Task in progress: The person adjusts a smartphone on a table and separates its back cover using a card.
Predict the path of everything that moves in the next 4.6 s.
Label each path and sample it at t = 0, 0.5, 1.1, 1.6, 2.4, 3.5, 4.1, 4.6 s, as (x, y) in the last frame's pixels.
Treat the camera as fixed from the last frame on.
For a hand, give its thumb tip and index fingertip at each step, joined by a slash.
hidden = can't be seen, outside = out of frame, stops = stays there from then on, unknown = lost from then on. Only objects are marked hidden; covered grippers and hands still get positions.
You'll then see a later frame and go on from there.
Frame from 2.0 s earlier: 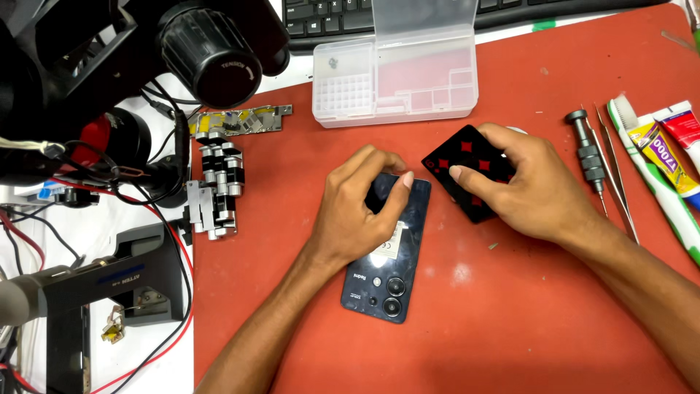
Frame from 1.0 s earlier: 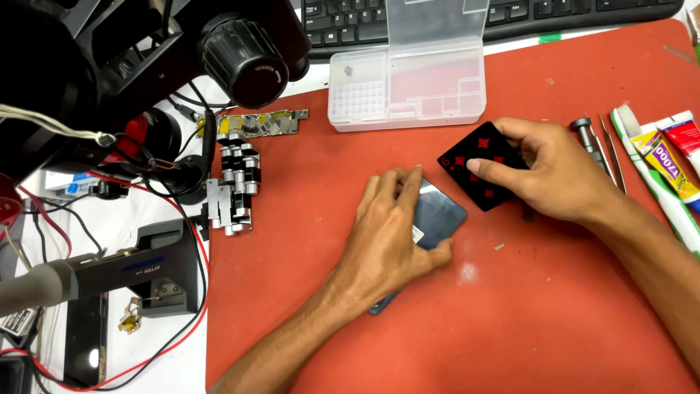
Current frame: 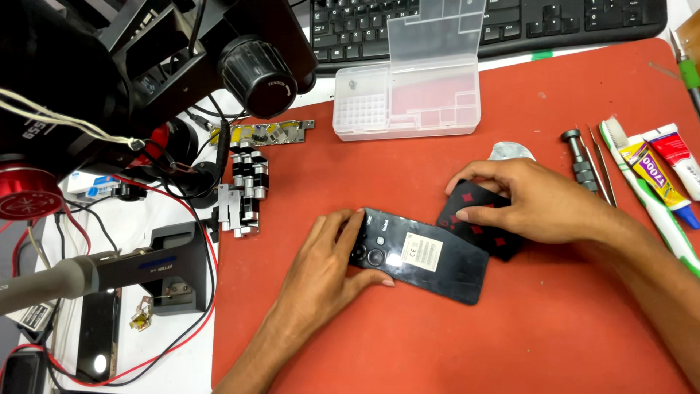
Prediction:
dark blue smartphone: (418, 256) (435, 238) (435, 234) (435, 231) (420, 228) stops
black playing card with red diamonds: (485, 220) (508, 219) (516, 229) (511, 236) (488, 240) stops
left hand: (395, 280)/(362, 212) (403, 239)/(411, 174) (469, 315)/(456, 182) (464, 311)/(453, 180) (436, 192)/(432, 156) (429, 193)/(423, 162) stops
right hand: (460, 217)/(447, 198) (485, 215)/(474, 205) (492, 227)/(477, 220) (477, 232)/(481, 231) (460, 216)/(463, 223) (457, 211)/(457, 221) stops

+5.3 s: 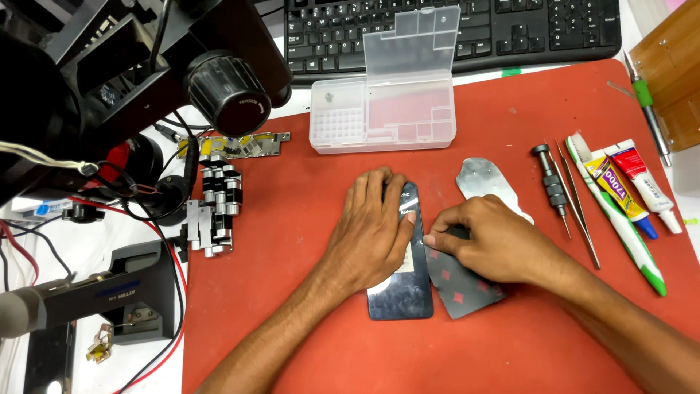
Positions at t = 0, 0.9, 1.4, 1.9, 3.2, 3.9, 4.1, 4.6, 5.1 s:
right hand: (432, 240)/(435, 252) (431, 232)/(430, 245) (432, 237)/(428, 249) (434, 234)/(428, 244) (426, 234)/(422, 244) (429, 234)/(424, 246) (427, 233)/(422, 243) (429, 232)/(426, 243) (432, 237)/(428, 240)

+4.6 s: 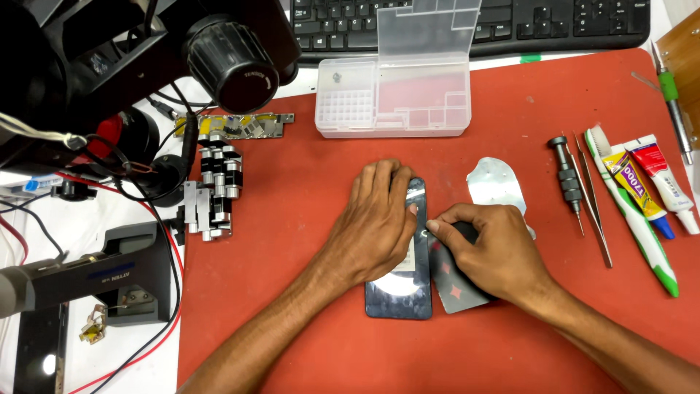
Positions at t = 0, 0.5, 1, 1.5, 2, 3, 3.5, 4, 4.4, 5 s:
dark blue smartphone: (398, 248) (399, 246) (399, 248) (398, 248) (400, 248) (399, 251) (397, 254) (396, 255) (395, 264) (395, 267)
left hand: (411, 205)/(413, 179) (412, 206)/(416, 179) (411, 203)/(415, 179) (410, 203)/(415, 182) (412, 204)/(417, 182) (412, 202)/(417, 185) (412, 208)/(417, 187) (413, 206)/(420, 190) (413, 211)/(418, 195) (415, 218)/(420, 198)

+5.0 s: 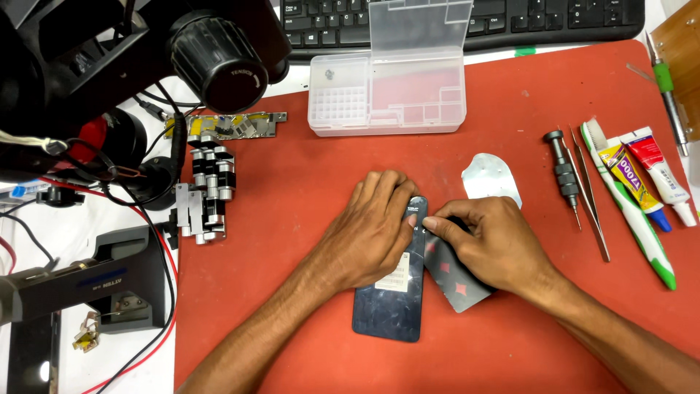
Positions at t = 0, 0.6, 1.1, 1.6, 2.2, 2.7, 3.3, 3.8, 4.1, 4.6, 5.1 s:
black playing card with red diamonds: (460, 264) (460, 265) (468, 263) (483, 256) (468, 281) (464, 283) (466, 274) (466, 271) (468, 269) (467, 266) (464, 261)
left hand: (411, 217)/(415, 196) (409, 222)/(416, 199) (434, 285)/(419, 204) (423, 280)/(424, 205) (422, 279)/(425, 212) (428, 279)/(427, 211) (426, 277)/(425, 209) (427, 276)/(424, 208) (428, 275)/(425, 208) (427, 277)/(424, 211) (431, 273)/(423, 208)
right hand: (431, 220)/(427, 233) (437, 233)/(432, 237) (435, 243)/(435, 240) (457, 230)/(454, 229) (437, 254)/(435, 259) (437, 244)/(436, 261) (439, 233)/(436, 245) (433, 231)/(438, 251) (437, 227)/(434, 237) (440, 223)/(434, 229) (437, 217)/(432, 224)

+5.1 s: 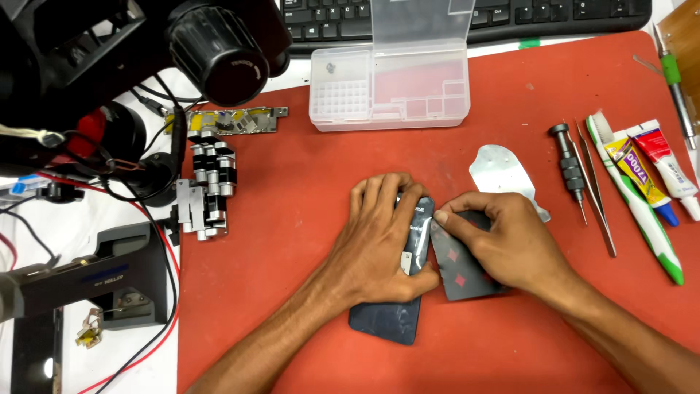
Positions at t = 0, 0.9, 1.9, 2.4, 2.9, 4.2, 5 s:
dark blue smartphone: (393, 267) (389, 253) (388, 260) (388, 263) (386, 267) (385, 264) (383, 257)
black playing card with red diamonds: (468, 255) (467, 240) (465, 241) (465, 241) (464, 241) (467, 233) (482, 234)
left hand: (435, 267)/(426, 201) (430, 251)/(421, 190) (430, 251)/(423, 193) (427, 262)/(424, 195) (424, 265)/(425, 201) (426, 258)/(380, 183) (430, 245)/(385, 186)
right hand: (441, 211)/(436, 218) (434, 201)/(436, 215) (434, 197)/(433, 208) (435, 197)/(434, 208) (435, 195)/(435, 208) (438, 217)/(432, 198) (446, 226)/(446, 197)

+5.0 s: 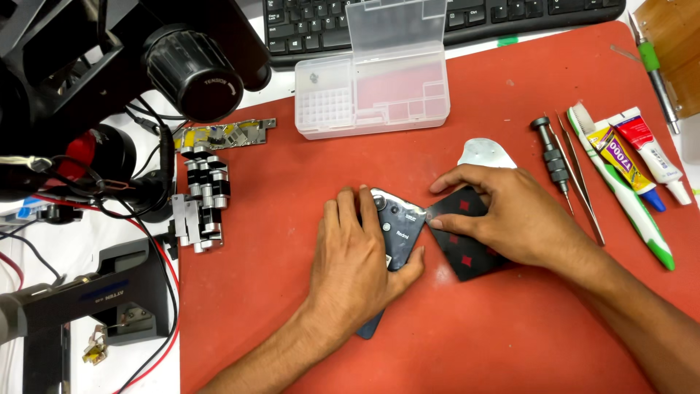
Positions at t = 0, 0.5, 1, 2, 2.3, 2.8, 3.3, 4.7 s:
dark blue smartphone: (372, 260) (354, 242) (348, 236) (347, 240) stops
black playing card with red diamonds: (468, 232) (472, 261) (465, 274) (463, 271) (460, 269) stops
left hand: (418, 246)/(370, 191) (390, 262)/(403, 187) (421, 270)/(398, 192) (414, 258)/(391, 199) (416, 261)/(392, 198) (425, 267)/(391, 201) (423, 264)/(392, 203) (390, 258)/(375, 203)
right hand: (433, 226)/(432, 198) (435, 250)/(430, 238) (424, 248)/(424, 253) (423, 238)/(423, 245) (423, 235)/(422, 244) (422, 233)/(420, 238) (420, 232)/(419, 235) (422, 242)/(420, 248)

